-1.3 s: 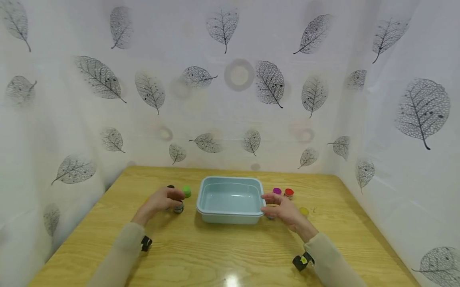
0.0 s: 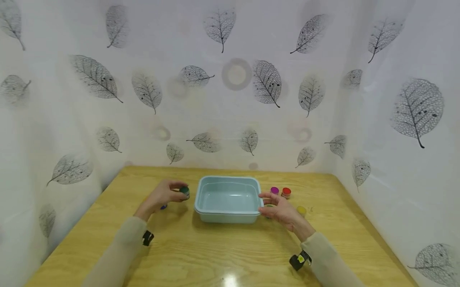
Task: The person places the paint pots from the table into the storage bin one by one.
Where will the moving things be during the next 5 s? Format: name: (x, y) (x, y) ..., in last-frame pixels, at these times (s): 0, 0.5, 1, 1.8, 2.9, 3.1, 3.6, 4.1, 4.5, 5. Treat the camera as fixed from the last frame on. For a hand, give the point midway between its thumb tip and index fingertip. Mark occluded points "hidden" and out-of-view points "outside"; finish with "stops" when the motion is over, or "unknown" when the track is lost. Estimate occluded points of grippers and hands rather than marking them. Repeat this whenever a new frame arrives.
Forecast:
dark green paint pot: (185, 192) (194, 182) (209, 181) (231, 191) (241, 194) stops
left hand: (187, 191) (197, 181) (212, 182) (233, 191) (242, 196) stops

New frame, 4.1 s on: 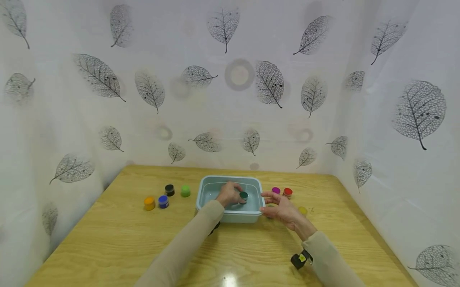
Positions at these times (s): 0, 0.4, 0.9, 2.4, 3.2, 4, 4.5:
left hand: (244, 199) (244, 198) (243, 197) (233, 180) (207, 178) (187, 182) (187, 188)

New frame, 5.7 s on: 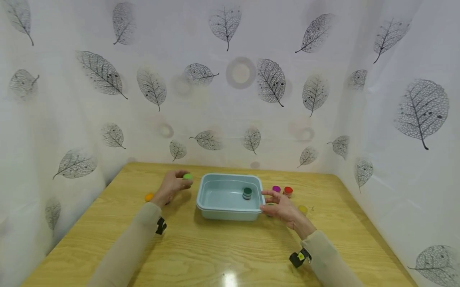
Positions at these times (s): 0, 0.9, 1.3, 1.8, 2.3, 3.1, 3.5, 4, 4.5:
light green paint pot: (188, 179) (203, 174) (214, 178) (227, 185) (230, 186) (235, 191) stops
left hand: (190, 178) (204, 173) (215, 177) (228, 186) (231, 187) (236, 192) stops

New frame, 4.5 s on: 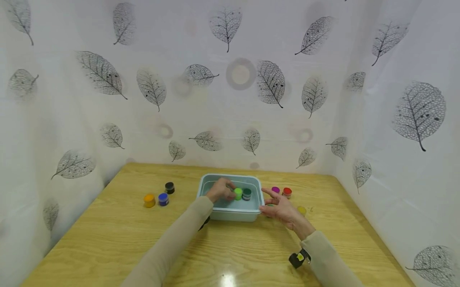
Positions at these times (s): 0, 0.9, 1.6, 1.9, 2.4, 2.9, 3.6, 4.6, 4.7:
left hand: (235, 194) (230, 188) (216, 174) (211, 174) (197, 176) (181, 182) (165, 190) (165, 199) (165, 197)

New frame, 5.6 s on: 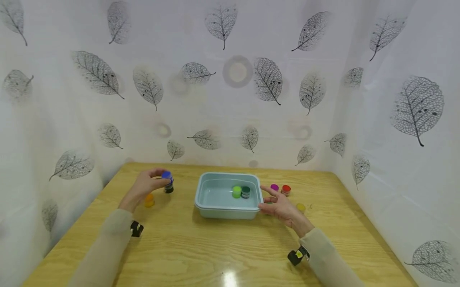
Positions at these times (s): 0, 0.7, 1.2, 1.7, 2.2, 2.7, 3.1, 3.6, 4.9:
blue paint pot: (167, 178) (184, 177) (197, 180) (210, 183) (219, 185) (228, 189) (234, 191) (240, 193) (244, 199)
left hand: (168, 176) (187, 176) (199, 179) (212, 183) (222, 186) (230, 190) (236, 191) (242, 193) (245, 201)

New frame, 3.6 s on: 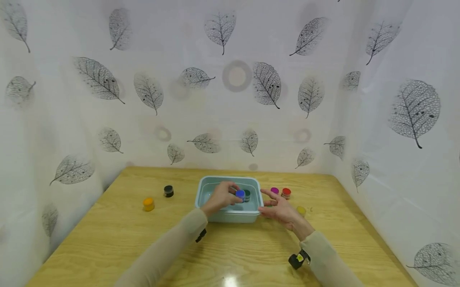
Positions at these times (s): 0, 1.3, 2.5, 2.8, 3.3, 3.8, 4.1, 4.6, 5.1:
left hand: (242, 196) (245, 204) (241, 196) (237, 193) (228, 188) (212, 185) (200, 184) (175, 184) (161, 185)

